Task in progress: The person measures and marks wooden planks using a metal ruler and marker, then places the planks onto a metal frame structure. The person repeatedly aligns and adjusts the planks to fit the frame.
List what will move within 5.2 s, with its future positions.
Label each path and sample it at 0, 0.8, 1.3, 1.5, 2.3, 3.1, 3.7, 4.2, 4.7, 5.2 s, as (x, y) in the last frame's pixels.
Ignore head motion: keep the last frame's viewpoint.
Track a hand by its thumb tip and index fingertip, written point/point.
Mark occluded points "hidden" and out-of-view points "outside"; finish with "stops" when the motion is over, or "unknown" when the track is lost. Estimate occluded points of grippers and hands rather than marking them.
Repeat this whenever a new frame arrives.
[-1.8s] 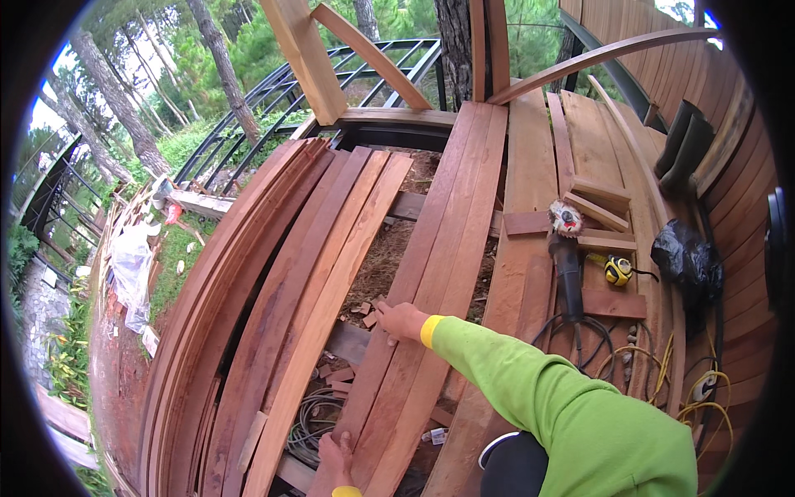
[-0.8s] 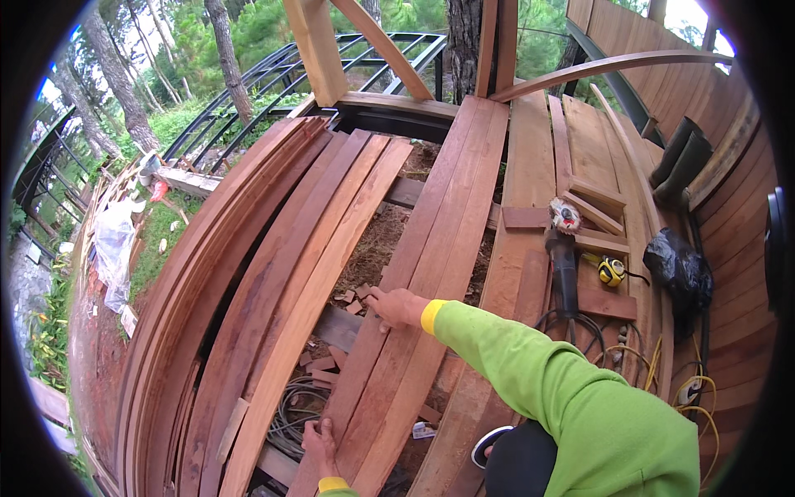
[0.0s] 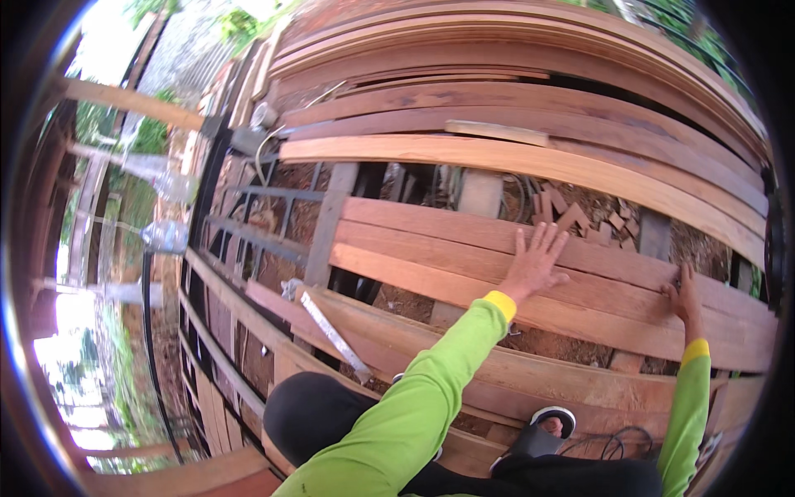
metal try square ruler: (335, 338) (335, 338) (335, 338) (335, 338) (335, 338) (335, 338) (335, 338) (334, 338) (331, 325) (352, 290)
black marker: hidden hidden hidden hidden hidden hidden hidden (680, 308) (657, 295) (623, 290)
long reddish-brown wooden plank: (601, 261) (593, 253) (593, 262) (597, 264) (585, 241) stops
left hand: (562, 276)/(560, 230) (566, 279)/(565, 235) (561, 278)/(562, 238) (563, 279)/(566, 238) (545, 279)/(554, 239) (538, 295)/(552, 255) (363, 250)/(362, 229) (342, 332)/(332, 332) (355, 341)/(344, 347) (363, 303)/(366, 302)
right hand: (667, 285)/(683, 260) (672, 286)/(686, 259) (664, 286)/(681, 262) (663, 288)/(681, 265) (639, 299)/(665, 278) (643, 306)/(669, 283) (661, 306)/(672, 281) (674, 310)/(679, 291) (653, 300)/(660, 285) (621, 294)/(618, 276)

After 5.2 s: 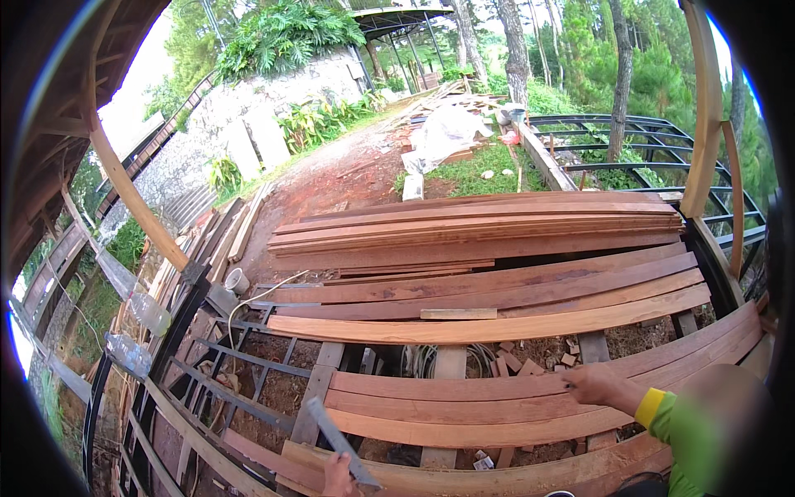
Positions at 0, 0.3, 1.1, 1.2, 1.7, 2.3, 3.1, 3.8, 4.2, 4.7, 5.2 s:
metal try square ruler: (340, 444) (382, 364) (396, 393) (405, 392) (402, 404) stops
black marker: (570, 388) (446, 390) (403, 450) (412, 444) (423, 454) (441, 453) stops
left hand: (349, 455)/(351, 455) (385, 383)/(388, 385) (394, 425)/(396, 429) (394, 430)/(396, 434) (391, 433)/(393, 435) (407, 444)/(393, 428) (402, 458)/(394, 439) (410, 460)/(394, 432) stops
right hand: (569, 390)/(564, 381) (448, 392)/(449, 384) (396, 444)/(395, 449) (397, 442)/(396, 447) (414, 453)/(414, 457) (432, 451)/(431, 455) stops

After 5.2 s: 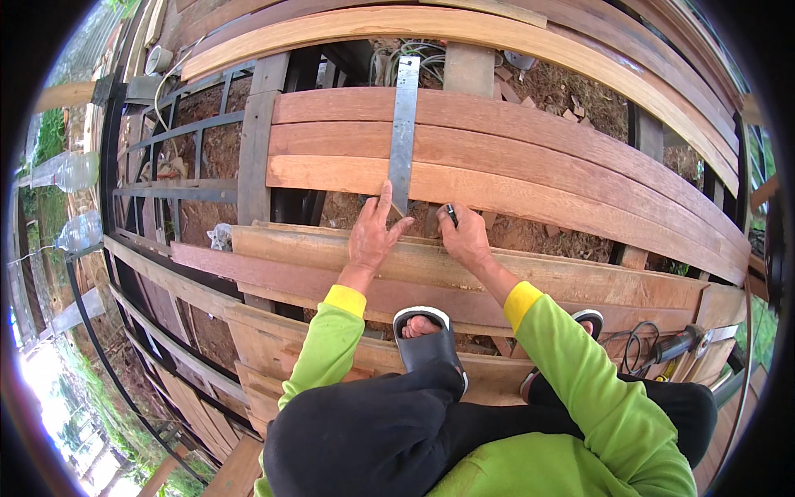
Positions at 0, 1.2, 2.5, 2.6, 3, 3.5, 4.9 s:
right hand: (442, 213)/(443, 218) (442, 213)/(442, 217) (441, 213)/(442, 216) (442, 213)/(441, 217) (441, 213)/(442, 218) (443, 213)/(443, 218) (417, 108)/(410, 87)

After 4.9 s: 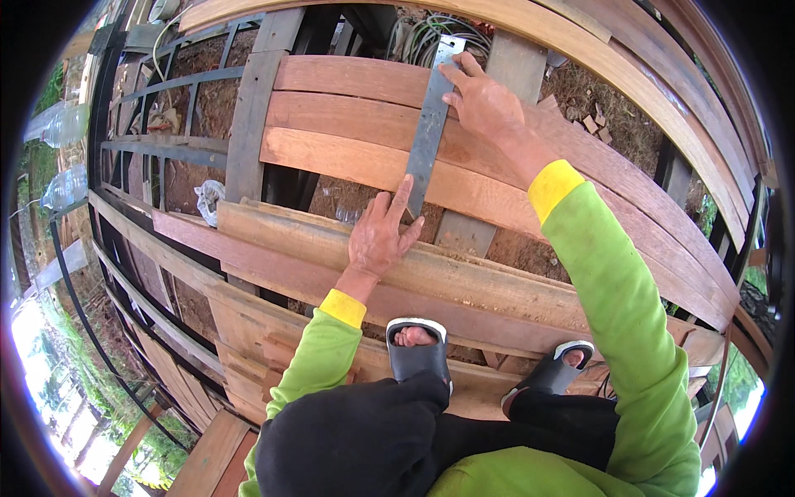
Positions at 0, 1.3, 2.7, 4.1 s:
black marker: hidden hidden (507, 71) (487, 84)
left hand: (419, 222)/(403, 175) (420, 219)/(395, 178) (417, 177)/(438, 97) (416, 176)/(439, 96)
right hand: (447, 96)/(444, 70) (449, 97)/(445, 70) (491, 70)/(491, 65) (475, 81)/(469, 78)

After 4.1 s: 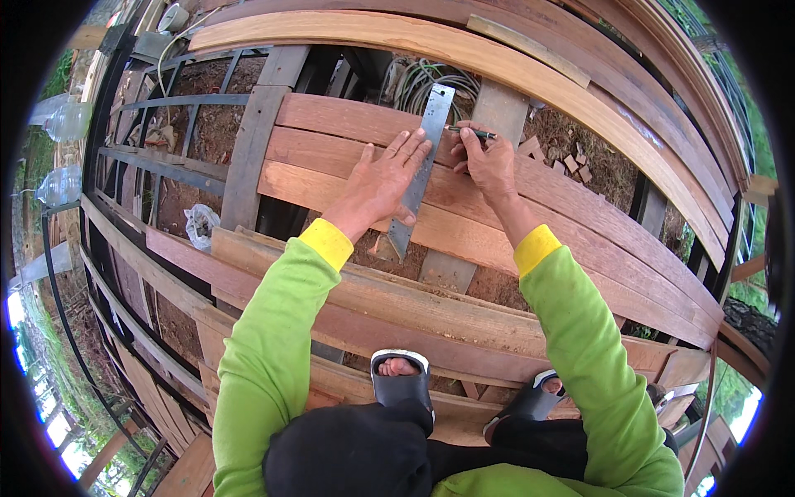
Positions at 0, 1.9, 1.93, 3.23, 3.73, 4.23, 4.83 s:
black marker: (472, 132) (467, 150) (467, 150) (460, 155) (456, 165) (441, 199) (445, 195)
right hand: (462, 129)/(456, 126) (457, 147)/(450, 151) (457, 147)/(450, 151) (447, 158)/(444, 157) (445, 167)/(442, 162) (432, 200)/(430, 193) (435, 199)/(431, 194)

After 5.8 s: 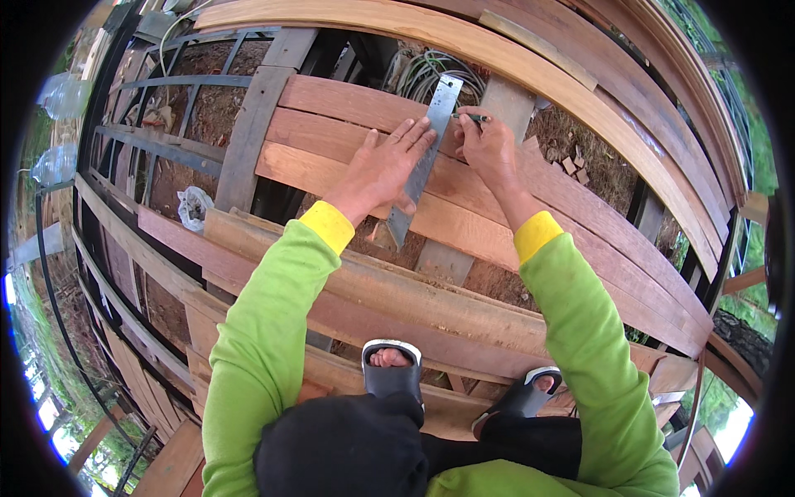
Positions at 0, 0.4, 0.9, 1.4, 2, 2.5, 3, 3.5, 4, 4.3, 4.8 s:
metal try square ruler: (424, 160) (423, 159) (420, 150) (396, 158) (275, 195) (282, 191) (268, 184) (252, 227) (263, 249) (260, 236) (259, 237)
black marker: (472, 118) (466, 167) (624, 182) hidden hidden (604, 323) (586, 322) (589, 331) (597, 329) (590, 331) (580, 332)
left hand: (403, 202)/(432, 131) (402, 201)/(431, 133) (406, 226)/(381, 173) (369, 208)/(368, 208) (292, 243)/(284, 257) (304, 242)/(276, 243) (304, 223)/(283, 219) (273, 265)/(254, 265) (278, 278)/(248, 275) (285, 276)/(255, 271) (288, 279)/(260, 272)
right hand: (461, 117)/(458, 116) (454, 164)/(451, 165) (617, 185)/(619, 188) (635, 301)/(637, 302) (628, 319)/(622, 307) (606, 335)/(607, 327) (577, 339)/(577, 330) (587, 334)/(587, 326) (594, 325)/(593, 320) (589, 328)/(586, 323) (579, 331)/(577, 325)

